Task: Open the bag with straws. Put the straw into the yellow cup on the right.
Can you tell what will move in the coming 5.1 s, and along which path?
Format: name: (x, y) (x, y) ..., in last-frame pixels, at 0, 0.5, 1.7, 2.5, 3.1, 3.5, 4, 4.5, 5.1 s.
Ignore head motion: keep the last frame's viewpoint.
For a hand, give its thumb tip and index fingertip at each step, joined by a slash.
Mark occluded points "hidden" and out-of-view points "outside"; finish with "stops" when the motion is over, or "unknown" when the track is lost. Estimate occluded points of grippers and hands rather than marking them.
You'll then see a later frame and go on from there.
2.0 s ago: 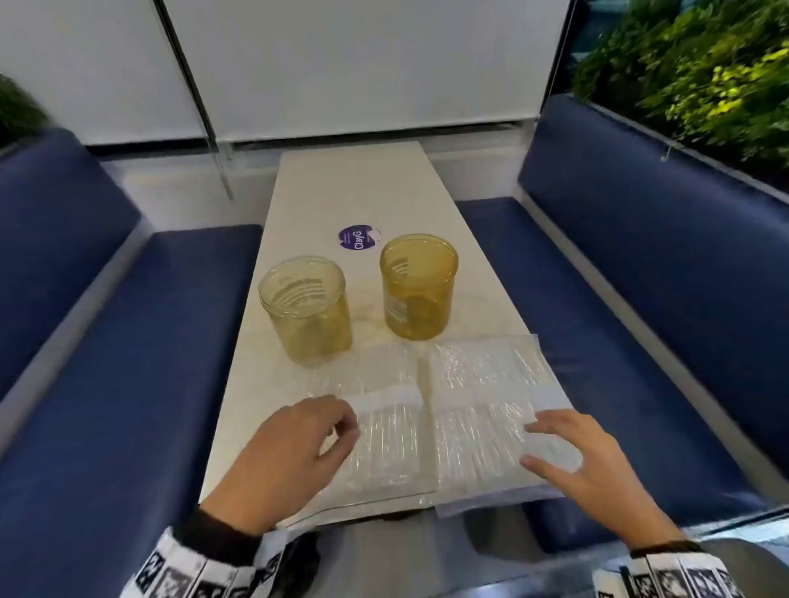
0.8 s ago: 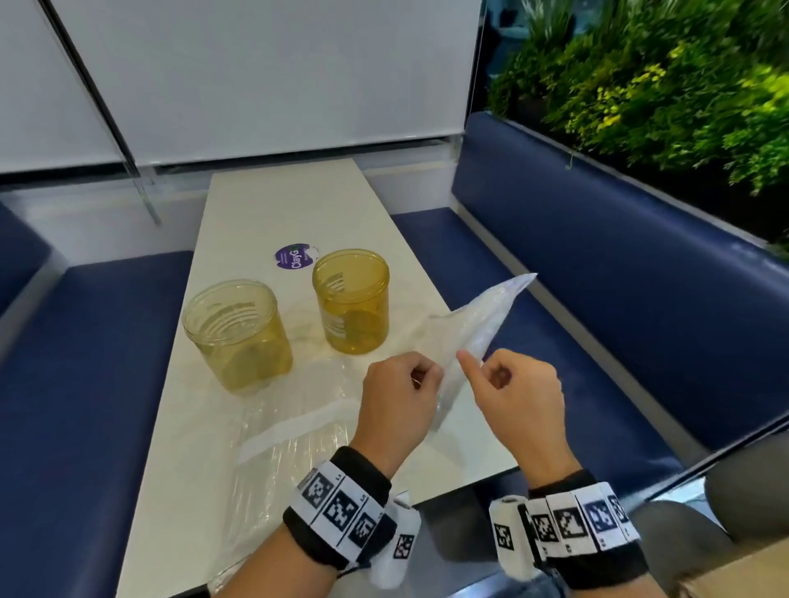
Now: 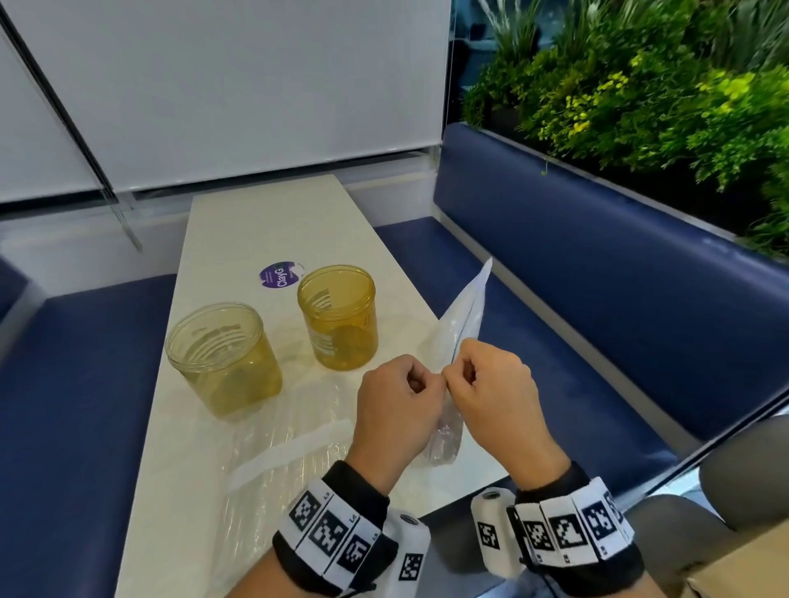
clear zip bag of white wrapped straws: (454, 358) (440, 373) (423, 386) (434, 398) (442, 406) (430, 416) (403, 403) (391, 400) (386, 400)
bunch of white wrapped straws: hidden hidden hidden hidden hidden (377, 315) (338, 279) (324, 205) (322, 292)
left hand: (436, 372)/(436, 388) (416, 358)/(407, 376) (382, 353)/(373, 311) (411, 359)/(398, 313) (452, 337)/(421, 325) (397, 320)/(406, 328) (379, 336)/(366, 336) (352, 353)/(334, 347) (349, 362)/(328, 347)
right hand: (451, 360)/(463, 383) (476, 353)/(494, 376) (503, 335)/(510, 346) (422, 335)/(435, 329) (355, 285)/(381, 286) (350, 330)/(385, 325) (312, 239)/(351, 262) (301, 147)/(327, 161) (336, 275)/(361, 248)

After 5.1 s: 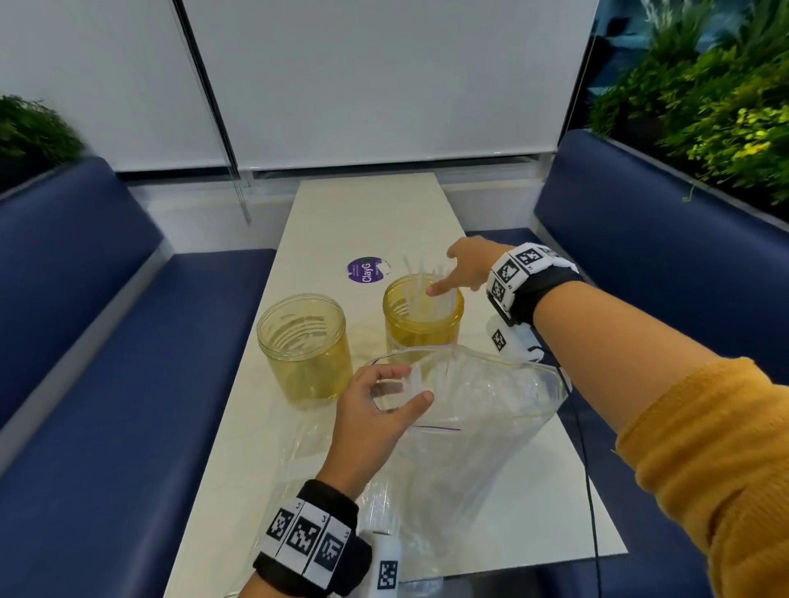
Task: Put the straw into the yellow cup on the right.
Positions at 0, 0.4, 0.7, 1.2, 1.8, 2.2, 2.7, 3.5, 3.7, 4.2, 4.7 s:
clear zip bag of white wrapped straws: (462, 441) (480, 435) (477, 454) (491, 460) (489, 465) (485, 464) (489, 444) (451, 429) (451, 430) (458, 429) (503, 383)
bunch of white wrapped straws: hidden hidden hidden hidden (456, 380) (439, 351) (436, 246) (434, 172) (429, 243) (437, 304) hidden
left hand: (431, 392)/(410, 370) (461, 399)/(430, 351) (458, 423)/(446, 343) (476, 423)/(455, 350) (489, 374)/(463, 371) (445, 360)/(446, 347) (457, 371)/(450, 366) (398, 368)/(394, 356) (392, 362)/(395, 360) (397, 394)/(400, 363) (447, 337)/(459, 285)
right hand: (428, 288)/(457, 263) (429, 258)/(453, 252) (433, 383)/(436, 356) (468, 383)/(489, 381) (415, 327)/(454, 341) (411, 353)/(436, 357) (413, 162)/(447, 189) (431, 96)/(451, 119) (411, 198)/(433, 212) (423, 285)/(449, 262) (477, 216)/(508, 225)

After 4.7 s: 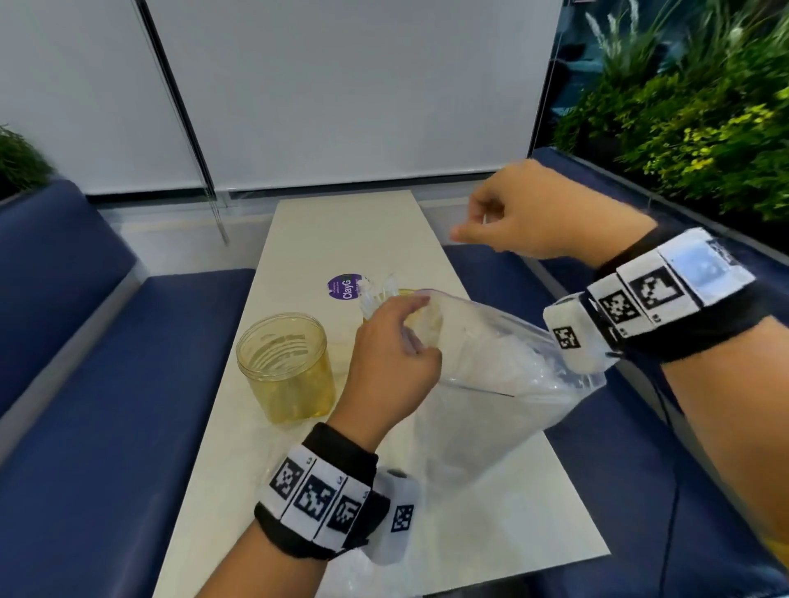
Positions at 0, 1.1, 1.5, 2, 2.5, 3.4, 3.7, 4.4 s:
clear zip bag of white wrapped straws: (481, 392) (361, 486) (361, 480) (350, 477) (313, 471) (300, 487) (263, 489) (221, 486)
bunch of white wrapped straws: hidden hidden (351, 403) (329, 360) (421, 212) (395, 314) hidden hidden
left hand: (426, 350)/(435, 299) (376, 452)/(350, 377) (381, 401)/(350, 385) (336, 386)/(328, 366) (280, 409)/(284, 366) (241, 429)/(266, 370) (202, 446)/(233, 381) (146, 465)/(187, 403)
right hand: (449, 234)/(478, 241) (357, 416)/(386, 423) (330, 335)/(359, 347) (297, 363)/(323, 395) (413, 177)/(420, 210) (384, 253)/(400, 234) (339, 339)/(348, 352) (353, 390)/(353, 382)

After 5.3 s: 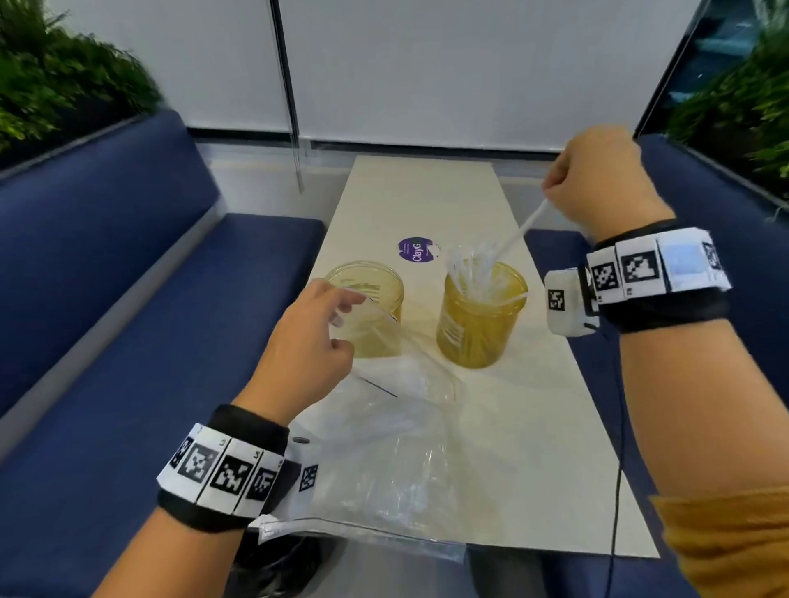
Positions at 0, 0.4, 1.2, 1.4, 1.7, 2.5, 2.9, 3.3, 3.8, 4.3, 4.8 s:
clear zip bag of white wrapped straws: (370, 407) (383, 405) (371, 416) (373, 413) (379, 414) (383, 401) (383, 396) (380, 397) (383, 388) (391, 385) (392, 388)
single white wrapped straw: (518, 234) (482, 283) hidden hidden hidden hidden hidden hidden hidden hidden hidden
bunch of white wrapped straws: hidden hidden hidden hidden hidden (374, 292) (399, 256) (525, 141) (488, 266) (485, 275) hidden
left hand: (336, 342)/(365, 302) (353, 339)/(383, 299) (366, 355)/(391, 298) (371, 358)/(392, 300) (389, 363)/(390, 306) (381, 307)/(375, 296) (389, 308)/(373, 316) (388, 321)/(380, 305) (372, 327)/(380, 298) (381, 321)/(389, 293) (374, 341)/(392, 284)
right hand: (562, 175)/(562, 185) (490, 273)/(487, 266) (372, 368)/(385, 354) (376, 370)/(386, 355) (378, 349)/(393, 348) (345, 240)/(362, 259) (393, 206)/(395, 249) (532, 76)/(530, 130) (474, 242)/(495, 260) (484, 212)/(488, 210) (418, 266)/(444, 293)

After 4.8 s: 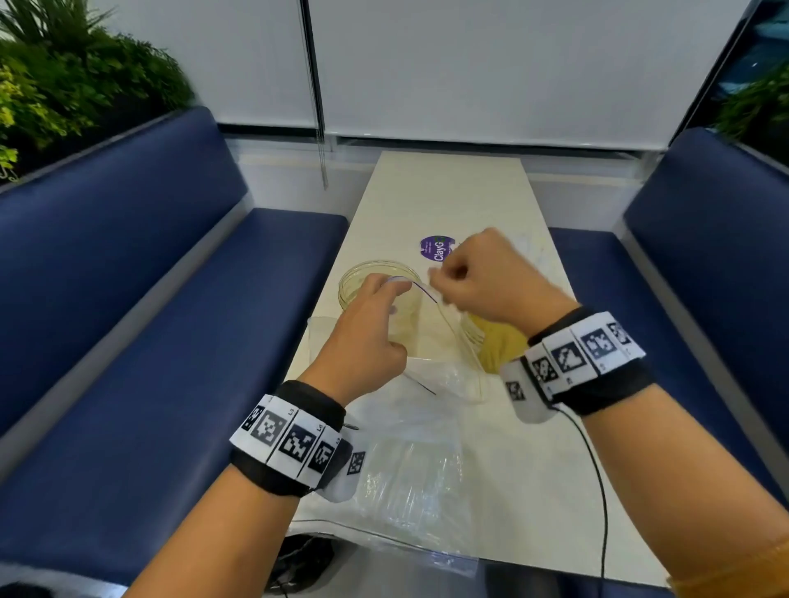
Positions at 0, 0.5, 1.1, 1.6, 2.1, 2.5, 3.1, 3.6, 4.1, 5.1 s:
clear zip bag of white wrapped straws: (407, 395) (401, 411) (399, 429) (399, 425) (398, 421) (401, 422) (402, 425) (401, 433) (397, 440) (404, 426)
bunch of white wrapped straws: hidden hidden (418, 368) (422, 330) (564, 191) (508, 286) hidden hidden hidden hidden
left hand: (390, 344)/(411, 286) (398, 363)/(416, 301) (434, 390)/(425, 334) (421, 348)/(415, 326) (416, 349)/(404, 309) (423, 353)/(413, 319) (408, 360)/(419, 316) (405, 369)/(422, 308) (424, 383)/(422, 316) (411, 332)/(408, 319)
right hand: (438, 268)/(464, 298) (407, 380)/(416, 362) (406, 355)/(411, 348) (401, 306)/(413, 342) (575, 139)/(572, 180) (487, 281)/(519, 280) (483, 270)/(486, 237) (415, 392)/(422, 382) (418, 367)/(437, 376) (402, 273)/(410, 281)

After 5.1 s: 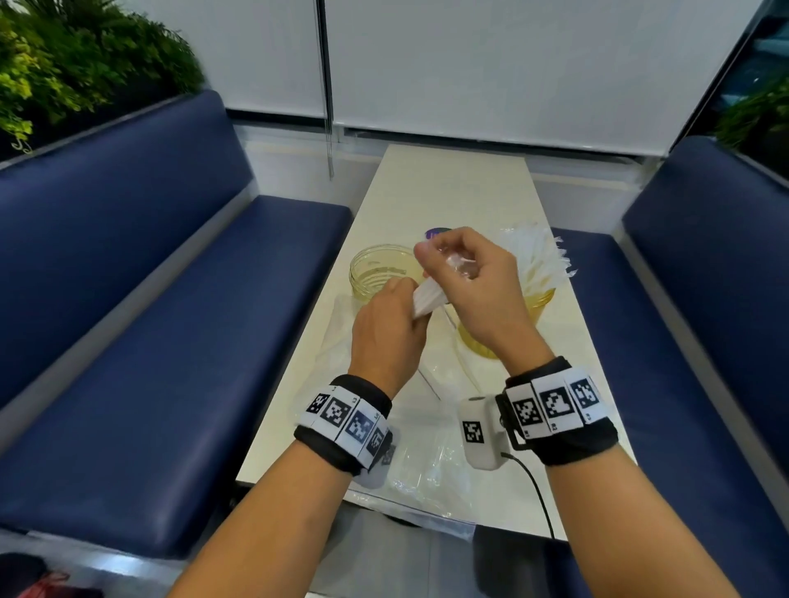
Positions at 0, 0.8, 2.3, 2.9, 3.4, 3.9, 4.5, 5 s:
clear zip bag of white wrapped straws: (413, 395) (413, 386) (418, 412) (407, 424) (409, 411) (411, 390) (418, 380) (423, 385)
bunch of white wrapped straws: (432, 293) (594, 185) (521, 275) hidden hidden hidden hidden hidden
bunch of white wrapped straws: hidden hidden hidden hidden (443, 338) (449, 309) (558, 193) (528, 250)
left hand: (423, 307)/(419, 295) (434, 328)/(420, 301) (424, 351)/(442, 292) (436, 372)/(447, 312) (442, 345)/(443, 322) (435, 326)/(453, 291) (437, 316)/(427, 302) (453, 319)/(446, 298)
right hand: (422, 245)/(428, 254) (644, 104)/(631, 144) (428, 367)/(432, 360) (437, 353)/(458, 372) (431, 304)/(448, 312) (425, 279)/(439, 281) (635, 58)/(613, 116) (533, 175)/(543, 193)

